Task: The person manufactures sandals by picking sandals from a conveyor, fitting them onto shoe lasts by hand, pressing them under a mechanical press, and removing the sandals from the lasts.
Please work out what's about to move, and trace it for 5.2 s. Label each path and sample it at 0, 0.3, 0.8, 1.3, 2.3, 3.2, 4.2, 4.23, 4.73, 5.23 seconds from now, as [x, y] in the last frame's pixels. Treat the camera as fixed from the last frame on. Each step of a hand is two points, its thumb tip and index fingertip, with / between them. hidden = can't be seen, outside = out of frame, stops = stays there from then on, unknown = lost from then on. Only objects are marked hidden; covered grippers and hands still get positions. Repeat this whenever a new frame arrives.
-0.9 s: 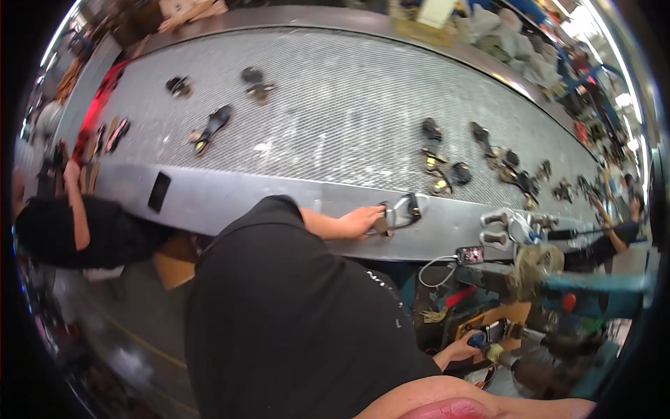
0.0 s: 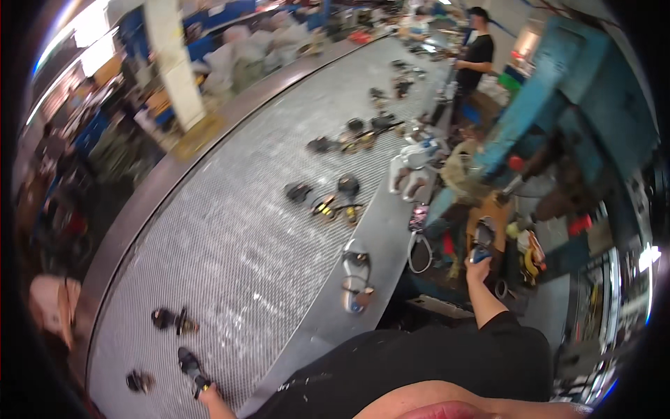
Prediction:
silver shoe last with blue heel: [482, 247] [469, 269] [443, 288] [492, 250] [497, 237] [497, 237] [490, 240] [487, 244] [359, 283] [360, 285]
silver shoe last with blue heel: [356, 279] [356, 279] [356, 279] [356, 279] [360, 270] [395, 303] [521, 278] [516, 274] [492, 236] [502, 228]
black strappy sandal: [483, 235] [466, 255] [341, 165] stops
black strappy sandal: [357, 271] [357, 271] [357, 271] [357, 271] [360, 261] [339, 184] stops
black strappy sandal: [194, 372] [226, 328] [384, 238] [498, 241] [498, 228] [498, 228] [494, 234] [492, 237] [361, 276] [361, 279]
black strappy sandal: [174, 319] [174, 319] [174, 319] [174, 319] [183, 299] [285, 289] [517, 267] [512, 263] [494, 223] [499, 222]
left hand: [206, 382]/[209, 384] [249, 330]/[250, 323] [379, 239]/[385, 238] [439, 297]/[435, 286] [202, 303]/[202, 296] [300, 295]/[304, 290] [471, 265]/[479, 245] [465, 271]/[474, 250] [357, 313]/[342, 291] [264, 322]/[243, 309]
right hand: [467, 259]/[492, 256] [452, 281]/[470, 273] [440, 317]/[443, 294] [473, 270]/[489, 258] [349, 303]/[366, 279] [403, 323]/[399, 300] [491, 300]/[506, 291] [487, 295]/[502, 286] [479, 249]/[498, 244] [491, 235]/[507, 239]

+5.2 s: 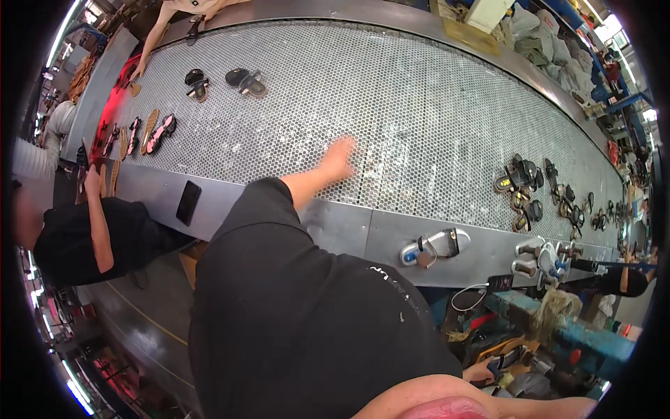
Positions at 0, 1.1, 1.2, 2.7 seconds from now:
silver shoe last with blue heel: [502, 362] [478, 264] [475, 272] [475, 374]
black strappy sandal: [510, 357] [488, 181] [489, 170] [489, 170]
black strappy sandal: [246, 82] [340, 146] [346, 143] [497, 364]
left hand: [350, 170]/[352, 144] [316, 147]/[302, 135] [320, 148]/[306, 137] [456, 359]/[461, 350]
right hand: [493, 355]/[489, 372] [457, 281]/[473, 274] [451, 286]/[469, 277] [439, 368]/[458, 371]

